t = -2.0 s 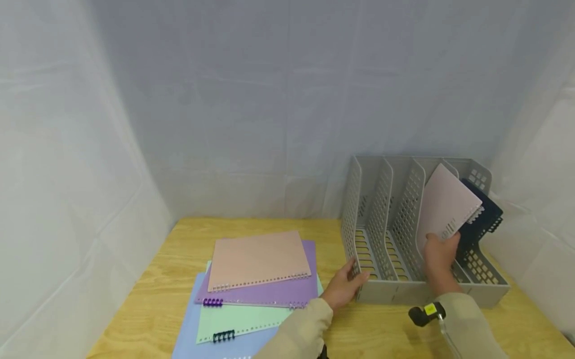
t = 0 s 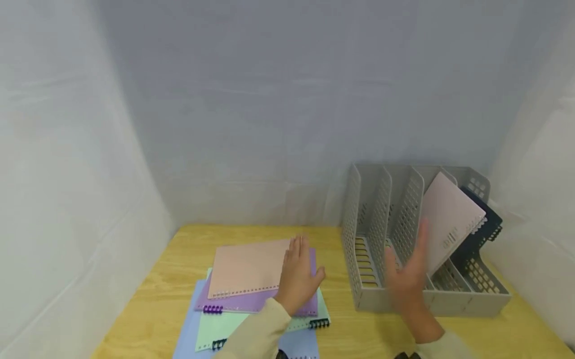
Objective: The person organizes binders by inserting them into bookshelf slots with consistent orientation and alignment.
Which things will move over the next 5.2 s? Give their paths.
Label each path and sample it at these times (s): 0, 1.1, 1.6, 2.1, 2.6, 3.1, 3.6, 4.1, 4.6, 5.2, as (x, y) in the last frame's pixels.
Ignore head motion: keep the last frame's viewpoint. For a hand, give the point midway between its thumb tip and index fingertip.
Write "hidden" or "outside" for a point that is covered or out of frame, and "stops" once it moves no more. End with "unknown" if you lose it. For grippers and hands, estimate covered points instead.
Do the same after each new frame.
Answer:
peach spiral notebook: (254, 267) (254, 267) (262, 262) (261, 265) (259, 264) (260, 263) (259, 261) (261, 257) (262, 255) (265, 252)

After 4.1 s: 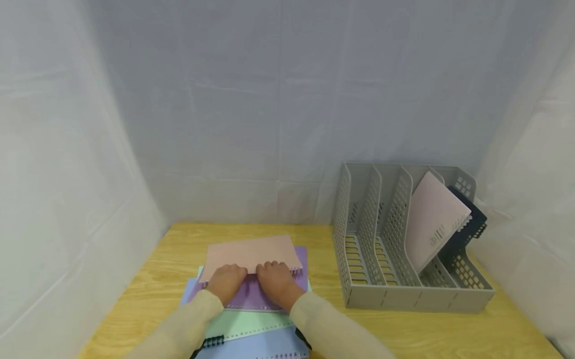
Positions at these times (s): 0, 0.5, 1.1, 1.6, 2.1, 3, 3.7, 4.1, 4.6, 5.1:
peach spiral notebook: (252, 255) (253, 253) (255, 250) (255, 242) (258, 236) (292, 205) (327, 193) (343, 186) (371, 177) (396, 170)
left hand: (236, 275) (237, 269) (240, 256) (237, 248) (235, 235) (277, 247) (320, 260) (330, 262) (340, 265) (345, 265)
right hand: (259, 272) (258, 265) (260, 253) (272, 245) (284, 242) (317, 231) (341, 226) (352, 227) (369, 223) (387, 217)

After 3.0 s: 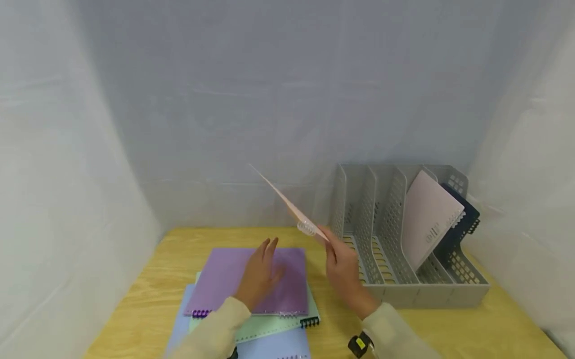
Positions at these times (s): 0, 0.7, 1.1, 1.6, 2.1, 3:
peach spiral notebook: (289, 206) (324, 194) (340, 186) (366, 177) (391, 170) (416, 163)
left hand: (275, 250) (319, 261) (329, 262) (339, 265) stops
right hand: (315, 232) (338, 226) (350, 227) (366, 222) (383, 216) (401, 211)

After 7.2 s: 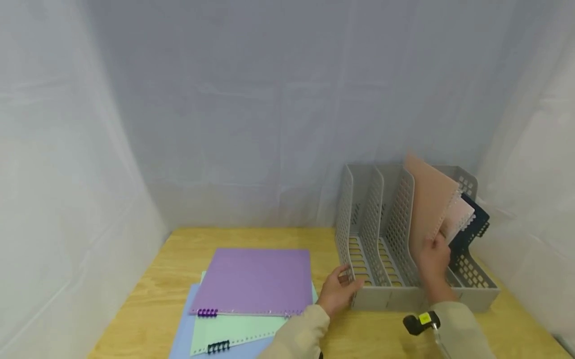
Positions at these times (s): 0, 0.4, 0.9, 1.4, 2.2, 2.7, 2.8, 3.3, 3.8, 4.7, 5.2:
peach spiral notebook: (430, 202) (431, 205) (432, 212) (435, 214) stops
left hand: (346, 270) (345, 269) (346, 269) (345, 269) (345, 269) (345, 269) (345, 269) (344, 267) (327, 266) (273, 282) (251, 295)
right hand: (418, 232) (416, 237) (417, 239) (415, 240) (415, 234) (413, 234) (413, 236) (406, 243) (370, 247) (301, 270) (282, 279)

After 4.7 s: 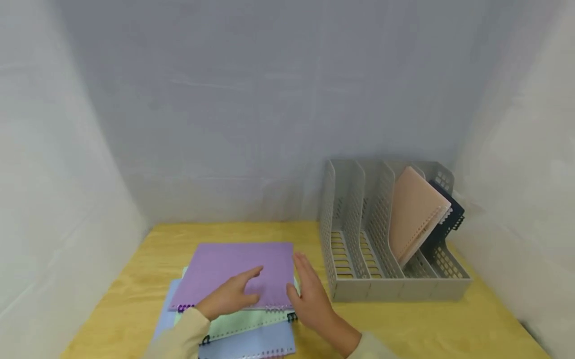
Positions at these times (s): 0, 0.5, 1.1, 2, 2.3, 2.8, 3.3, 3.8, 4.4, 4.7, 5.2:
purple spiral notebook: (237, 272) (237, 272) (237, 272) (239, 274) (239, 273) (239, 271) (241, 272) (246, 263) (251, 250) (253, 245) (256, 227)
left hand: (256, 278) (233, 291) (215, 301) (217, 296) (219, 292) (220, 291) (223, 290) (222, 274) (222, 263) (220, 258) (216, 242)
right hand: (284, 265) (265, 274) (247, 291) (248, 302) (246, 296) (245, 293) (247, 285) (255, 272) (273, 255) (279, 252) (287, 243)

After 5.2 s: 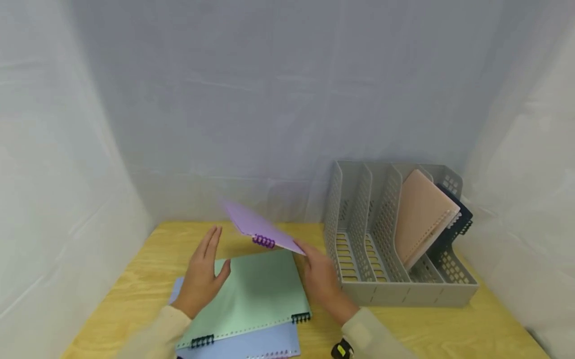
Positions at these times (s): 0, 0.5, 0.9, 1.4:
purple spiral notebook: (261, 227) (281, 210) (303, 205) (317, 197)
left hand: (221, 242) (266, 261) (300, 264) (322, 260)
right hand: (292, 244) (309, 237) (319, 232) (329, 235)

